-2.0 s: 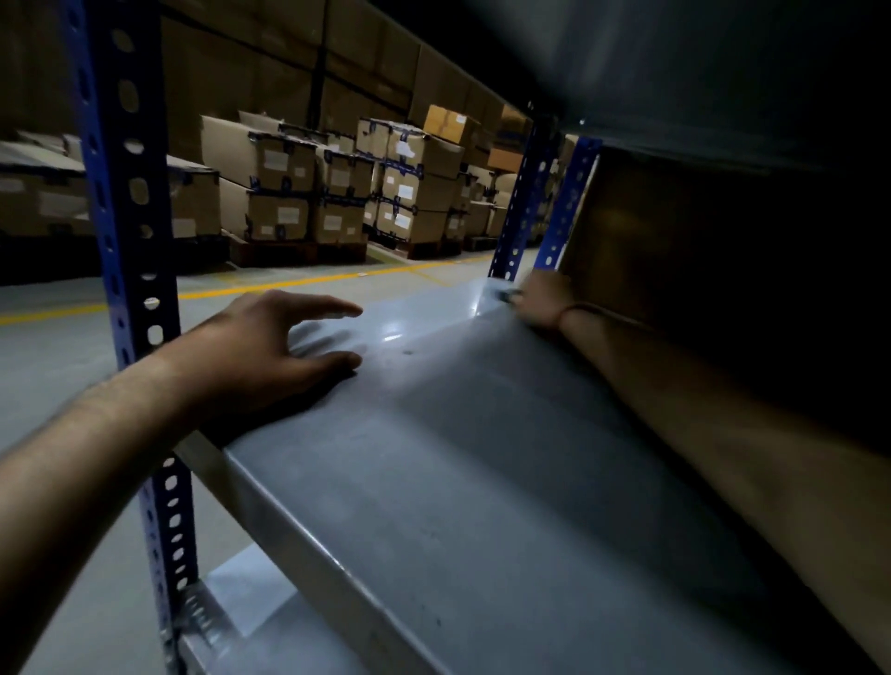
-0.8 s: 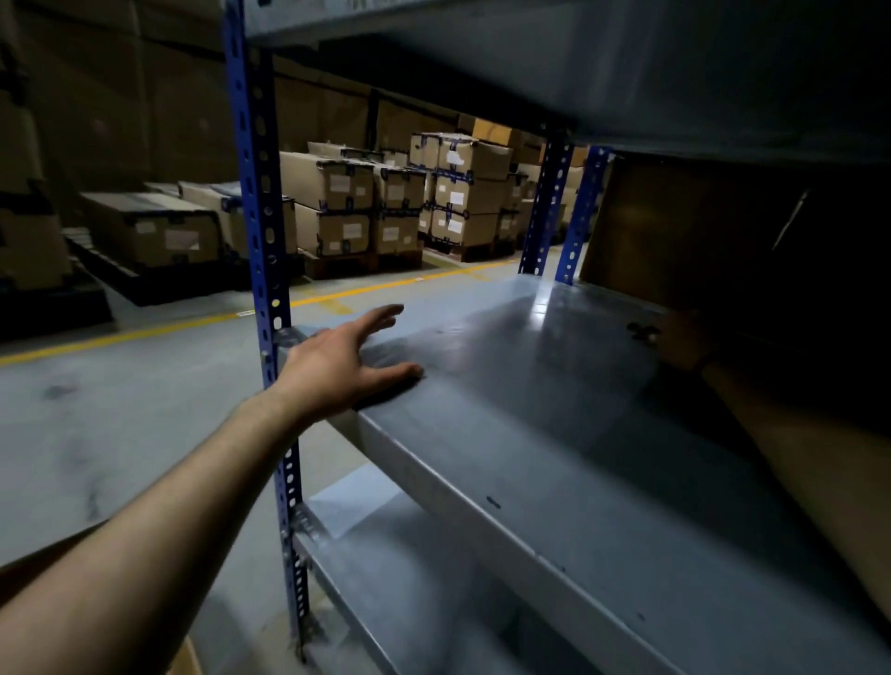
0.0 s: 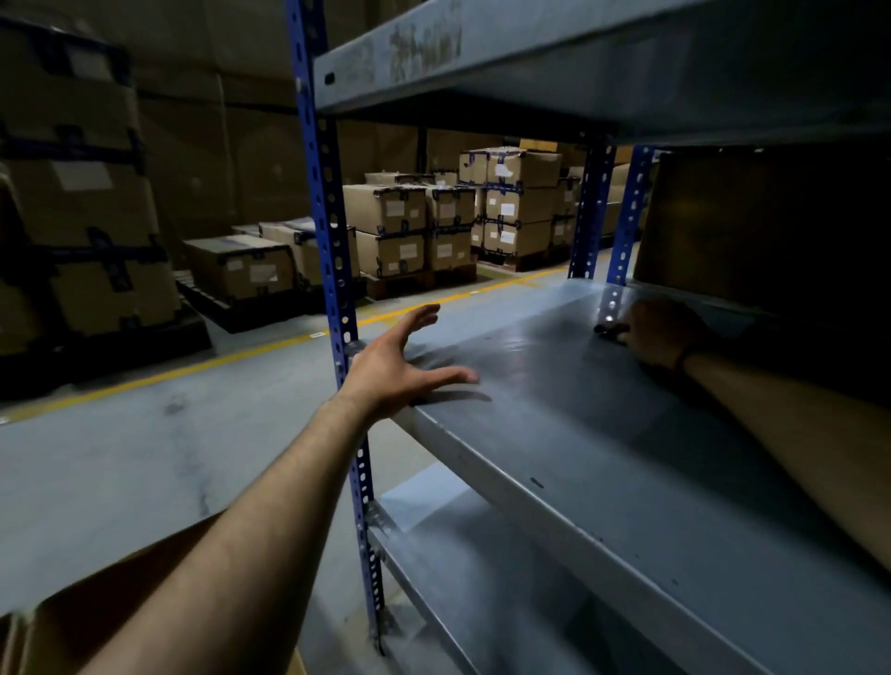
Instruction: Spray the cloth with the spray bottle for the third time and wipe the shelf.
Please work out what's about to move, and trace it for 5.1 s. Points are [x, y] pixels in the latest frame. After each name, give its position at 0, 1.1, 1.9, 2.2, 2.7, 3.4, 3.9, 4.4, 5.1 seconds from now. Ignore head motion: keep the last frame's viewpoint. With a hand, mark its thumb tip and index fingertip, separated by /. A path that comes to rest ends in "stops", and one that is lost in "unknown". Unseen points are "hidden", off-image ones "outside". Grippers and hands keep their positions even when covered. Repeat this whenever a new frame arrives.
small grey cloth: [610, 331] [475, 396] [714, 366] [528, 442] [619, 472] [803, 647] outside outside outside
left hand: [476, 365]/[440, 305] [462, 404]/[465, 351] [540, 501]/[554, 365] [567, 512]/[561, 357] [708, 638]/[671, 374] outside/[724, 480] outside/[718, 501] outside outside
right hand: [615, 331]/[633, 324] [496, 403]/[469, 390] [716, 363]/[713, 353] [563, 457]/[525, 434] [657, 490]/[614, 470] outside/[782, 620] outside/[852, 623] outside outside

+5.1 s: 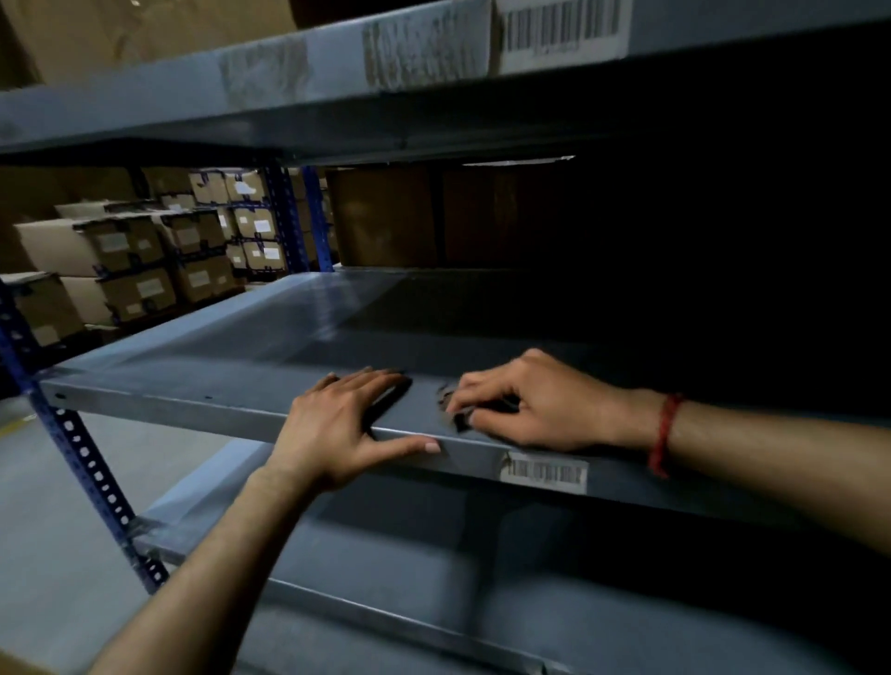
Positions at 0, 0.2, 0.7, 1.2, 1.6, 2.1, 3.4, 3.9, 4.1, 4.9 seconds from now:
small grey cloth: [459, 408] [467, 396] [522, 431] [556, 348] [599, 399] [635, 443] [684, 352] [734, 373] [740, 366] [830, 402]
left hand: [433, 439]/[407, 372] [457, 451]/[419, 392] [503, 457]/[475, 358] [554, 457]/[520, 358] [618, 490]/[579, 343] [615, 479]/[590, 348] [685, 500]/[628, 395] [816, 528]/[689, 402] outside/[757, 378] outside/[772, 363]
right hand: [471, 408]/[448, 406] [493, 398]/[467, 391] [538, 437]/[518, 423] [571, 349]/[549, 353] [605, 395]/[580, 388] [650, 448]/[616, 431] [706, 351]/[671, 350] [733, 383]/[707, 379] [740, 373]/[720, 378] [842, 403]/[805, 398]

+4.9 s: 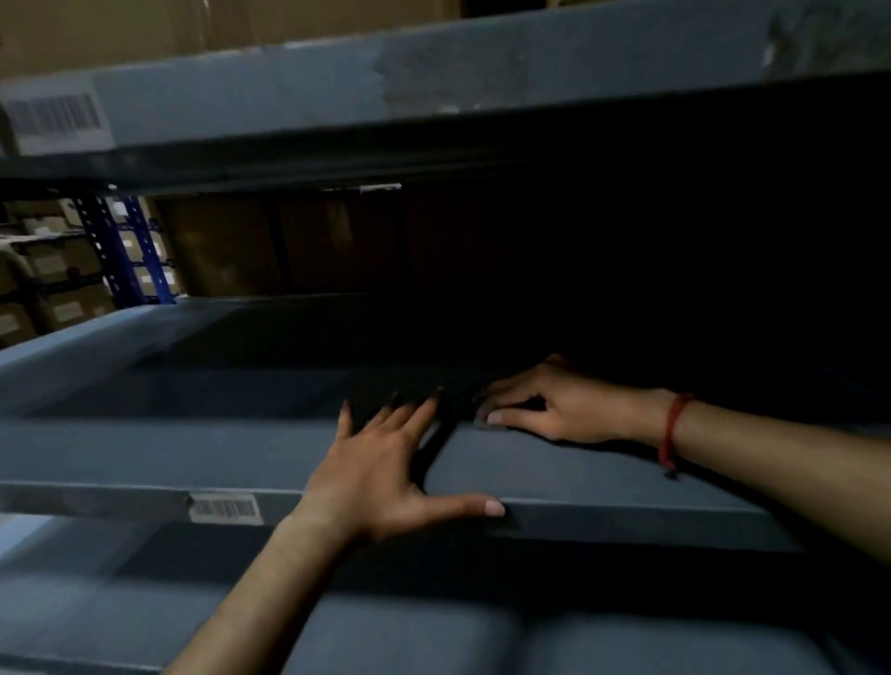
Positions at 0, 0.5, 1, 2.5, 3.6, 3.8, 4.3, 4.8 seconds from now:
small grey cloth: [490, 415] [535, 378] [640, 416] [822, 443] hidden hidden hidden [378, 430]
left hand: [490, 506]/[444, 384] [567, 517]/[496, 395] [650, 528]/[575, 399] [847, 530]/[732, 398] [826, 512]/[757, 366] [712, 515]/[645, 391] [527, 484]/[497, 396] [367, 444]/[351, 415]
right hand: [493, 415]/[478, 412] [550, 376]/[534, 372] [654, 421]/[630, 412] [831, 444]/[818, 444] [768, 449]/[754, 428] [635, 447]/[635, 458] [486, 438]/[482, 408] [351, 441]/[355, 402]

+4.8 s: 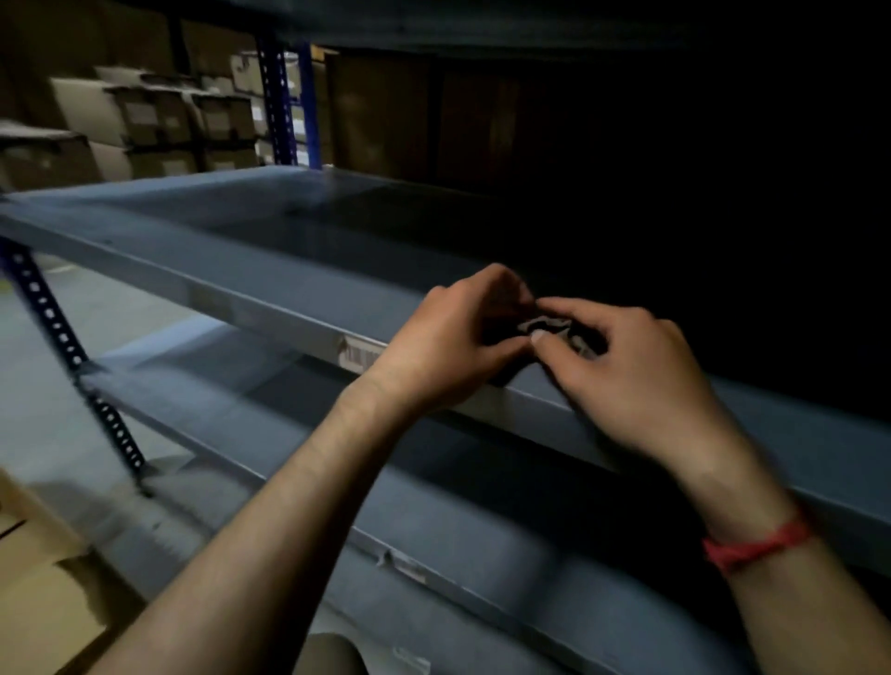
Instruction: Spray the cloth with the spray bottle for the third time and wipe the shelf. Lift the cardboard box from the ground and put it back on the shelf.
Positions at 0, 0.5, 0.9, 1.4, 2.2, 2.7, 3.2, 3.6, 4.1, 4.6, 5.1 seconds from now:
small grey cloth: [557, 331] [537, 319] outside hidden hidden hidden hidden hidden hidden hidden hidden
left hand: [538, 343]/[524, 307] [550, 298]/[522, 314] outside unknown
right hand: [531, 331]/[534, 293] [554, 365]/[532, 290] outside unknown

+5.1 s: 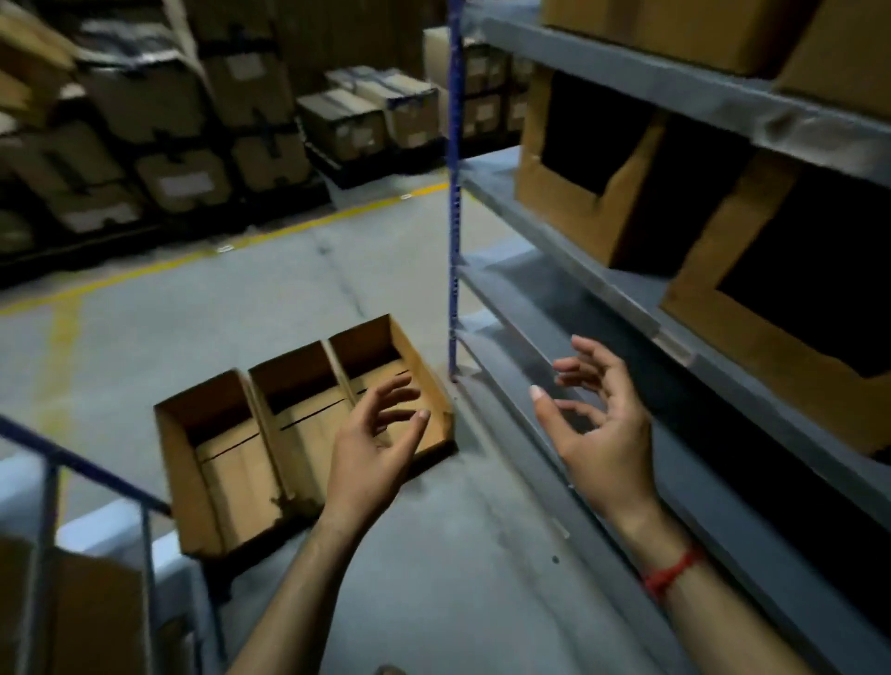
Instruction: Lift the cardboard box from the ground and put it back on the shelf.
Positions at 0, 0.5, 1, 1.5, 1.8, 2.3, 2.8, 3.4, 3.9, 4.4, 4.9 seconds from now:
open brown cardboard box: [216, 466] [216, 466] [216, 466] [216, 466] [216, 466] [227, 460] [229, 469] [197, 423] [168, 356] [201, 313] [304, 307]
left hand: [426, 414]/[415, 382] [195, 453]/[175, 432] [143, 432]/[122, 426] [157, 474]/[138, 473] [179, 490]/[163, 489] [194, 520]/[176, 524] [186, 525]/[181, 534] [135, 480]/[131, 474] [94, 423]/[89, 413] [107, 368]/[114, 361] [204, 347]/[216, 335]
right hand: [538, 394]/[574, 339] [282, 390]/[298, 347] [204, 382]/[215, 357] [222, 440]/[246, 427] [236, 464]/[259, 456] [259, 491]/[270, 481] [264, 477]/[269, 470] [245, 436]/[245, 430] [222, 365]/[226, 357] [238, 320]/[245, 317] [337, 328]/[336, 335]

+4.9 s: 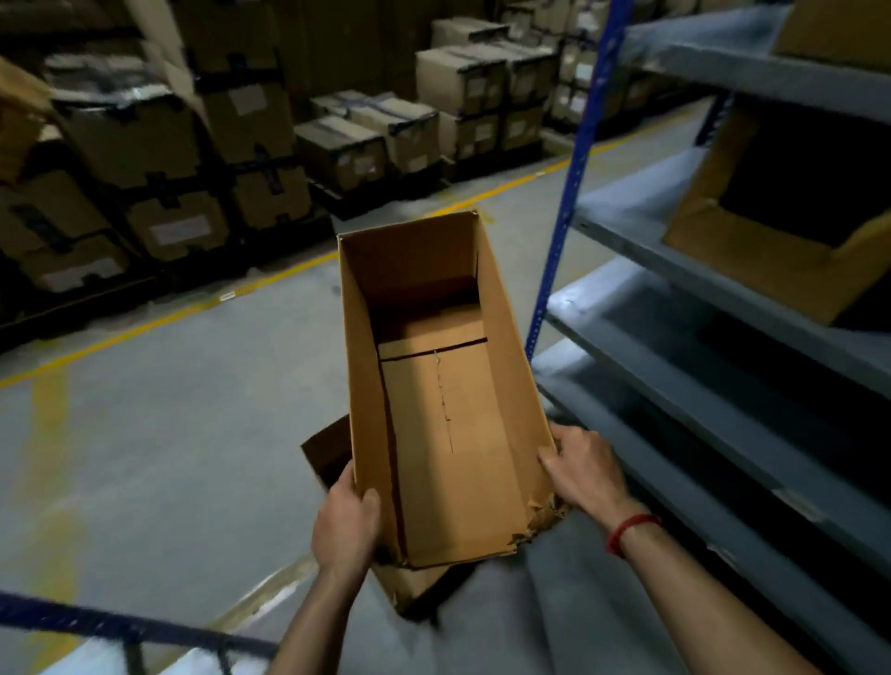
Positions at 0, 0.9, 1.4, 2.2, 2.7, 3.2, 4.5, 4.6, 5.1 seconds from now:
open brown cardboard box: [439, 397] [652, 487] [824, 567] outside outside outside outside outside outside
left hand: [366, 483]/[369, 460] [593, 578]/[581, 539] [773, 599]/[762, 567] outside outside outside outside outside outside
right hand: [543, 441]/[536, 447] [851, 644]/[840, 646] outside outside outside outside outside outside outside

